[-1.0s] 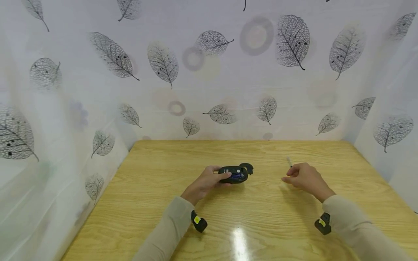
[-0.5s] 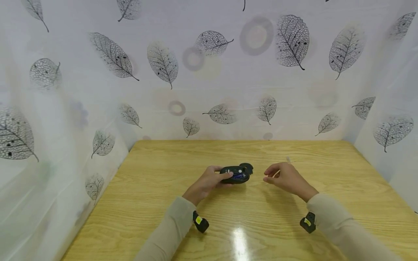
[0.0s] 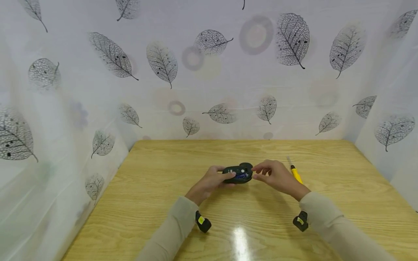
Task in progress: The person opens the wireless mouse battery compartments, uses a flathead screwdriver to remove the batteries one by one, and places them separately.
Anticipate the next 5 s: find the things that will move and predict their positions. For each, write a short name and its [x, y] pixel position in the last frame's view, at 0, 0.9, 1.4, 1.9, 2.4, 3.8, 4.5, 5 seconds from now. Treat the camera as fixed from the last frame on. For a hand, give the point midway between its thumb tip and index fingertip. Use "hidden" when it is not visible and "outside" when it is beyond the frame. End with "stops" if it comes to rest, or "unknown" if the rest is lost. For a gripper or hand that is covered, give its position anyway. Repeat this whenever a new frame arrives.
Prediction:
blue battery: [242, 176] [243, 177] [243, 177] [243, 177] [245, 176] [266, 171] stops
right hand: [253, 175] [247, 178] [247, 178] [247, 178] [251, 177] [271, 170] stops

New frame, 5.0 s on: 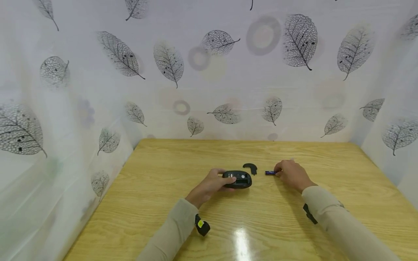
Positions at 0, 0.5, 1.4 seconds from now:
left hand: [233, 176] [232, 181] [230, 184]

